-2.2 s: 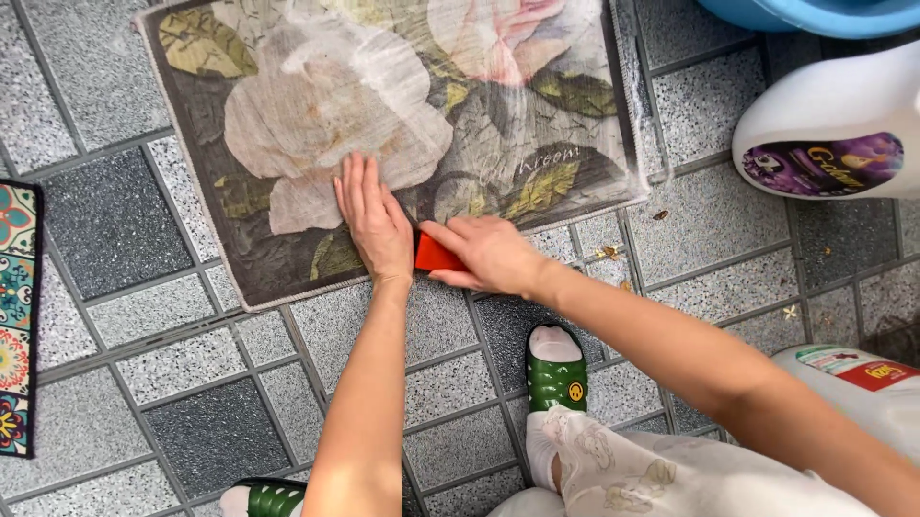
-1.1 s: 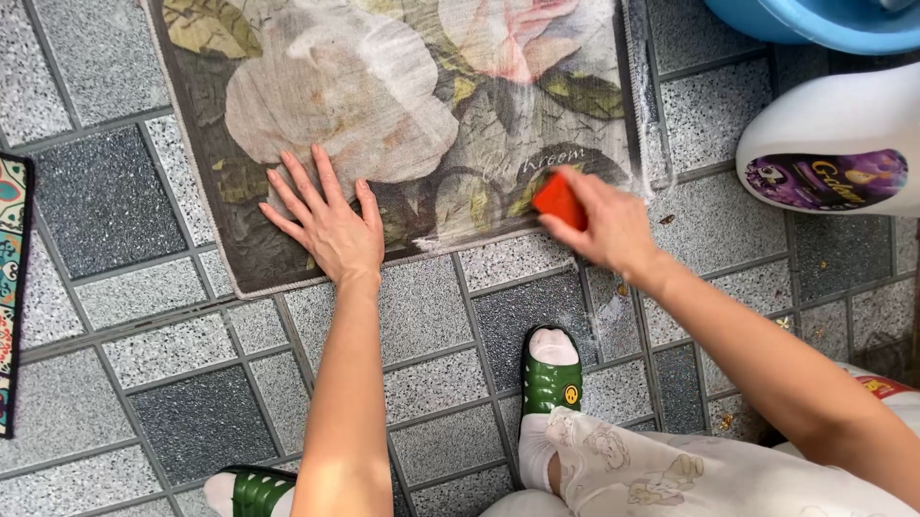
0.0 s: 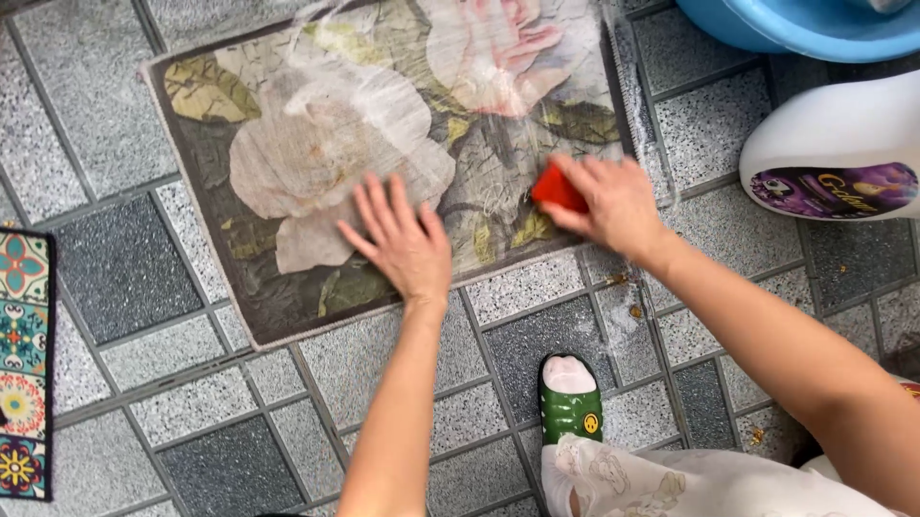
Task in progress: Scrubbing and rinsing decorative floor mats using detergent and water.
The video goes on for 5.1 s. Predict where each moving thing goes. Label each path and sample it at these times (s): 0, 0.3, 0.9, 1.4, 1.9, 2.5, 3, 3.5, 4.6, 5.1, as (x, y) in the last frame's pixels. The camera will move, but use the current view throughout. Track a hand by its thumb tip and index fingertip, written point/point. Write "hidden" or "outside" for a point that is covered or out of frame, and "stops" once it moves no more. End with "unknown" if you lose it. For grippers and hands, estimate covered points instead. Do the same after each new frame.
red scrub brush: (562, 188) (560, 11) (625, 207) outside (238, 55) (398, 26) (181, 101) (173, 116) (242, 337) (338, 272)
left hand: (420, 205)/(387, 174) (456, 195)/(421, 161) (464, 199)/(427, 162) (438, 219)/(374, 181) (386, 274)/(267, 235) (380, 276)/(273, 236) (376, 280)/(272, 247) (368, 283)/(265, 246) (227, 275)/(131, 242) (253, 308)/(170, 238)
right hand: (547, 210)/(554, 155) (543, 32)/outside (605, 230)/(626, 175) outside (226, 74)/(254, 28) (371, 36)/outside (171, 120)/(180, 64) (158, 132)/(184, 83) (233, 359)/(234, 304) (318, 280)/(343, 239)

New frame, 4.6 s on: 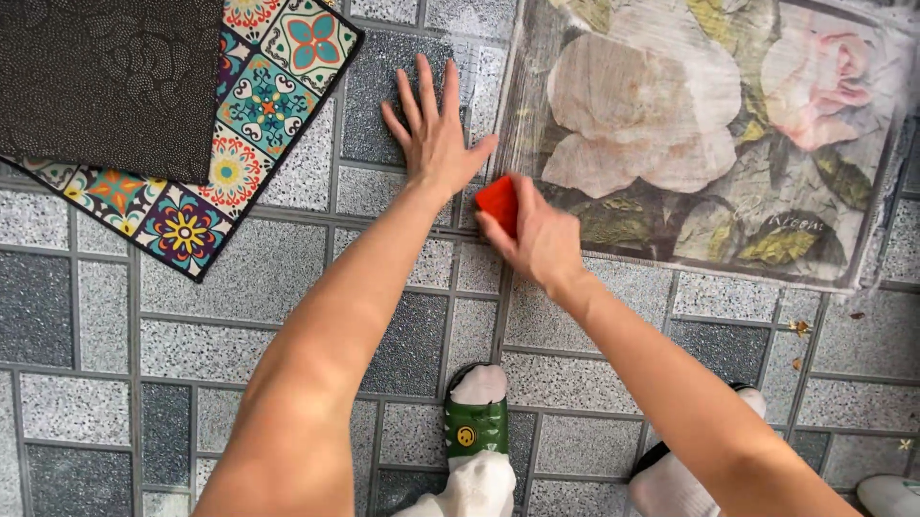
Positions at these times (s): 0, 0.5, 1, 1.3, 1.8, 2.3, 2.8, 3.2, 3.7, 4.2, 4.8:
red scrub brush: (502, 205) (600, 197) (599, 251) (466, 259) (593, 264) (560, 261) (480, 252) (675, 268) (593, 148) (563, 136) (545, 231)
left hand: (493, 142)/(445, 61) (489, 185)/(462, 79) (484, 189)/(466, 83) (478, 197)/(462, 88) (479, 194)/(460, 90) (476, 197)/(457, 90) (473, 198)/(460, 89) (477, 195)/(460, 90) (477, 195)/(456, 88) (493, 164)/(459, 79) (495, 166)/(462, 75)
right hand: (481, 221)/(514, 172) (579, 195)/(626, 172) (586, 279)/(605, 227) (462, 283)/(464, 234) (587, 297)/(590, 237) (551, 293)/(556, 235) (469, 285)/(474, 225) (650, 299)/(665, 249) (572, 164)/(606, 119) (538, 153)/(579, 117) (525, 248)/(554, 205)

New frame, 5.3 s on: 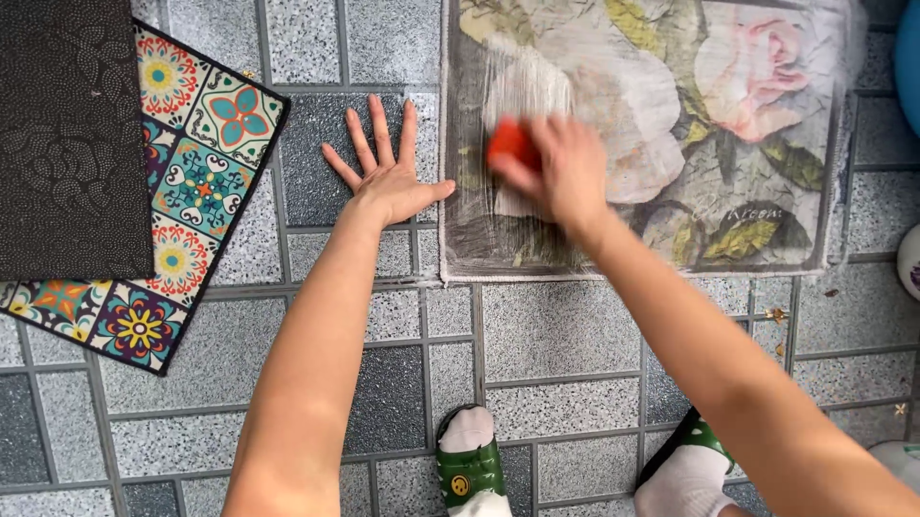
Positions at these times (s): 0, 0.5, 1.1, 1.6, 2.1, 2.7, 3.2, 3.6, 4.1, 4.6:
red scrub brush: (515, 146) (539, 43) (556, 184) (550, 188) (511, 21) (654, 92) (527, 67) (608, 47) (562, 26) (553, 2)
right hand: (493, 164)/(529, 132) (517, 63)/(554, 21) (535, 206)/(565, 164) (526, 207)/(563, 172) (487, 38)/(530, 1) (635, 107)/(674, 62) (508, 77)/(543, 70) (593, 60)/(626, 52) (541, 35)/(576, 31) outside

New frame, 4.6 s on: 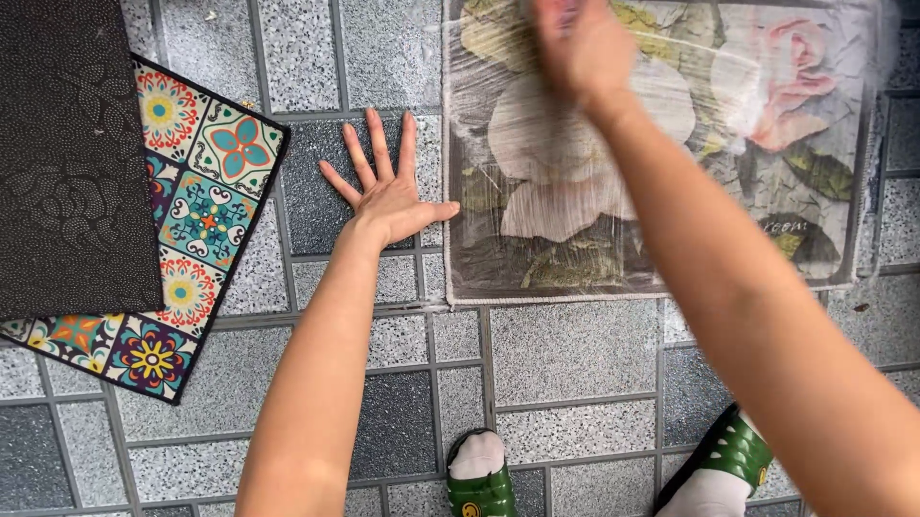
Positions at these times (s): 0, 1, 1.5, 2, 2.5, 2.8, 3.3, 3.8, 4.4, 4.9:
red scrub brush: (561, 11) (503, 84) (671, 96) (555, 136) (724, 168) (693, 169) (464, 198) (543, 185) (707, 176) (584, 218)
left hand: (458, 213)/(403, 113) (456, 215)/(402, 113) (457, 215)/(403, 112) (461, 216)/(405, 112) (459, 219)/(403, 116) (458, 218)/(406, 121) (447, 243)/(403, 126) (450, 244)/(400, 127) (448, 244)/(400, 128) (442, 243)/(400, 129)
right hand: outside/(582, 5) (488, 102)/(524, 86) (648, 99)/(694, 92) (538, 148)/(574, 138) (697, 162)/(743, 166) (666, 169)/(711, 168) (444, 210)/(487, 175) (521, 200)/(564, 175) (681, 171)/(722, 169) (562, 230)/(600, 204)

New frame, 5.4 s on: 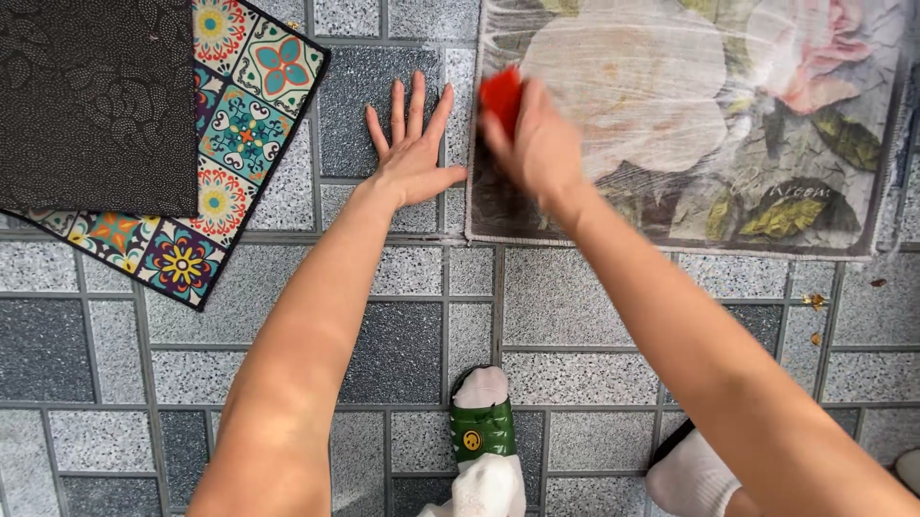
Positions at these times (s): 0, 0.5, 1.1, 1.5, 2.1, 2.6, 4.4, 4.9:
red scrub brush: (502, 101) (476, 113) (716, 148) (502, 169) (589, 184) (765, 211) (877, 242) (877, 242)
left hand: (465, 178)/(446, 85) (437, 116)/(434, 90) (481, 181)/(440, 86) (478, 185)/(440, 86) (484, 181)/(444, 87) (491, 179)/(450, 81) (674, 206)/(658, 128) (679, 202)/(669, 125)
right hand: (486, 116)/(525, 93) (459, 135)/(498, 106) (692, 144)/(742, 144) (483, 181)/(533, 153) (569, 189)/(615, 168) (747, 210)/(780, 219) outside unknown

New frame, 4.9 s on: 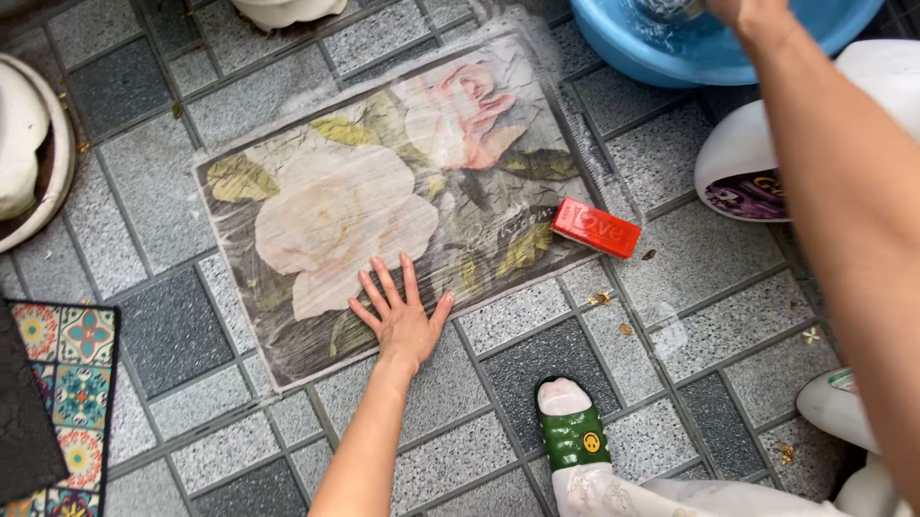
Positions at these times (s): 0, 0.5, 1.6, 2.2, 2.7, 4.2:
metal kettle: (654, 29) (545, 95) (432, 370) (362, 467) (427, 441) hidden
colorful tile-patterned mat: (69, 409) (69, 409) outside outside stops
black textured mat: (24, 416) (24, 416) outside hidden hidden hidden
left hand: (451, 297)/(402, 254) (431, 275)/(389, 235) outside (358, 298)/(376, 318) (404, 305)/(419, 329) (345, 352)/(256, 336)

